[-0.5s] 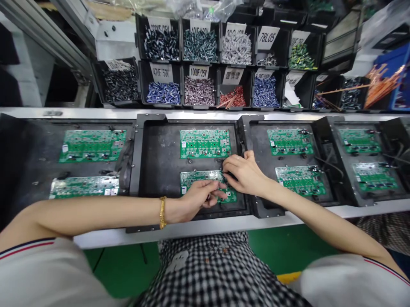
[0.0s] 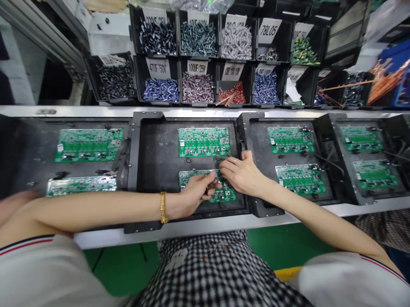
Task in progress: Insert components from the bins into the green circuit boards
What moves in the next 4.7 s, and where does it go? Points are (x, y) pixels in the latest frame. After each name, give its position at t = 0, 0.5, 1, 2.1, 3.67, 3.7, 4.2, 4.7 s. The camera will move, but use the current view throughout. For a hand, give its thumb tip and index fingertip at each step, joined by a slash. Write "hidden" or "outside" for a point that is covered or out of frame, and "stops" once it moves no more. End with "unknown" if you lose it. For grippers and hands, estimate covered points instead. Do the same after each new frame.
handful of dark capacitors: (212, 185) (215, 192) (214, 181) (205, 146) hidden hidden hidden hidden
left hand: (217, 172)/(216, 182) (219, 181)/(227, 186) (220, 173)/(224, 176) (211, 137)/(216, 140) (129, 86)/(122, 81) (129, 85)/(123, 81) (112, 54)/(113, 65) (154, 72)/(160, 78)
right hand: (224, 171)/(225, 174) (231, 174)/(229, 175) (228, 171)/(227, 173) (218, 127)/(222, 130) (224, 122)/(225, 121) (226, 117)/(226, 116) (267, 80)/(262, 90) (248, 77)/(241, 81)

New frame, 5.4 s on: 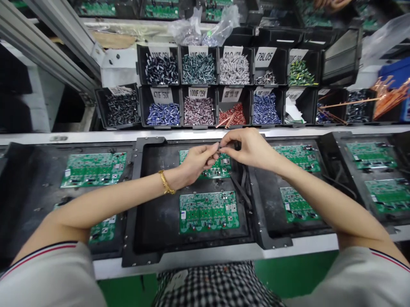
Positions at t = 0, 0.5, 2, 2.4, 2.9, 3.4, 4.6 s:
handful of small black capacitors: (215, 152) (207, 169) (238, 172) (244, 161) (255, 181) (261, 185) (266, 192)
left hand: (218, 144)/(218, 155) (211, 163)/(217, 163) (242, 157)/(247, 167) (247, 161)/(256, 156) (261, 175)/(267, 175) (269, 177)/(269, 182) (268, 189)/(281, 191)
right hand: (225, 148)/(221, 150) (228, 148)/(226, 152) (249, 164)/(244, 163) (284, 185)/(279, 189) (276, 188)/(272, 192) (275, 186)/(273, 193) (290, 188)/(283, 190)

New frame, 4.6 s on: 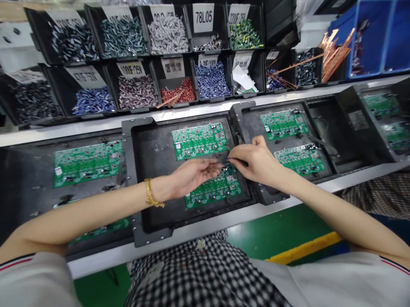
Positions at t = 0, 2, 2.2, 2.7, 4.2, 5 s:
handful of large black capacitors: hidden (39, 22) (52, 14) (190, 146) (175, 165) (169, 174)
left hand: (213, 165)/(222, 164) outside/(58, 15) outside/(67, 6) (196, 133)/(200, 144) (181, 148)/(184, 158) (174, 160)/(175, 169)
right hand: (233, 160)/(229, 164) (218, 120)/(219, 125) (217, 119)/(217, 125) (210, 123)/(209, 129) (183, 150)/(186, 151) (177, 147)/(179, 150)

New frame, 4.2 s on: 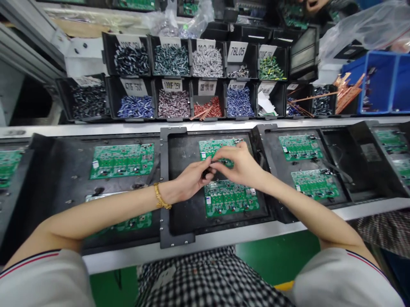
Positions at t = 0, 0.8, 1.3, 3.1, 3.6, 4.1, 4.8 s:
handful of large black capacitors: (206, 172) (198, 180) (203, 178) (232, 184) hidden hidden hidden
left hand: (213, 157)/(215, 167) (203, 167)/(205, 176) (207, 161)/(210, 170) (243, 174)/(239, 183) unknown
right hand: (216, 160)/(216, 161) (205, 156)/(205, 159) (207, 162)/(208, 160) (244, 179)/(242, 178) (213, 205)/(210, 205) (213, 204)/(210, 205) (256, 166)/(254, 147)

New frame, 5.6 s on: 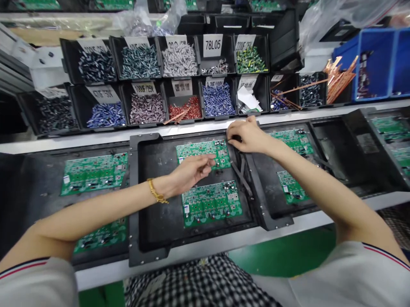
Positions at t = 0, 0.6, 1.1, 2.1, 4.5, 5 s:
bundle of copper strips: hidden hidden hidden hidden (401, 55) (231, 117)
left hand: (207, 158)/(216, 156) (209, 157)/(212, 163) (216, 172)/(225, 180) (146, 230)/(120, 257) unknown
right hand: (233, 140)/(233, 143) (229, 143)/(228, 147) (234, 177)/(230, 180) (246, 186)/(245, 190) (399, 45)/(383, 38) (227, 124)/(219, 118)

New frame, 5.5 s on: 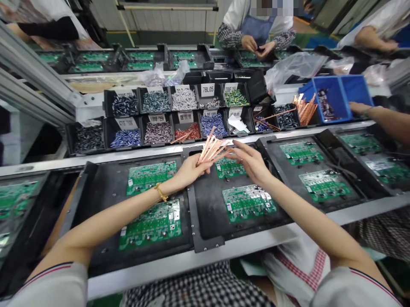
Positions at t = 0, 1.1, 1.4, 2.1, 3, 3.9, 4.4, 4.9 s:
bundle of copper strips: (209, 150) (221, 152) (229, 147) (209, 143) (211, 144) (216, 153) (217, 160) (224, 167)
single copper strip: hidden (235, 161) (232, 166) (229, 162) (230, 169) hidden hidden hidden
left hand: (216, 163)/(215, 163) (225, 161)/(223, 167) (223, 159)/(223, 160) (212, 153)/(211, 158) (211, 155)/(211, 159) (215, 163)/(216, 166) (216, 172)/(215, 173) (219, 177)/(219, 183)
right hand: (232, 152)/(228, 145) (242, 155)/(239, 143) (234, 167)/(230, 169) (233, 161)/(225, 162) (235, 166)/(226, 170) (251, 192)/(236, 195) (252, 195)/(238, 198) (251, 199)/(242, 198)

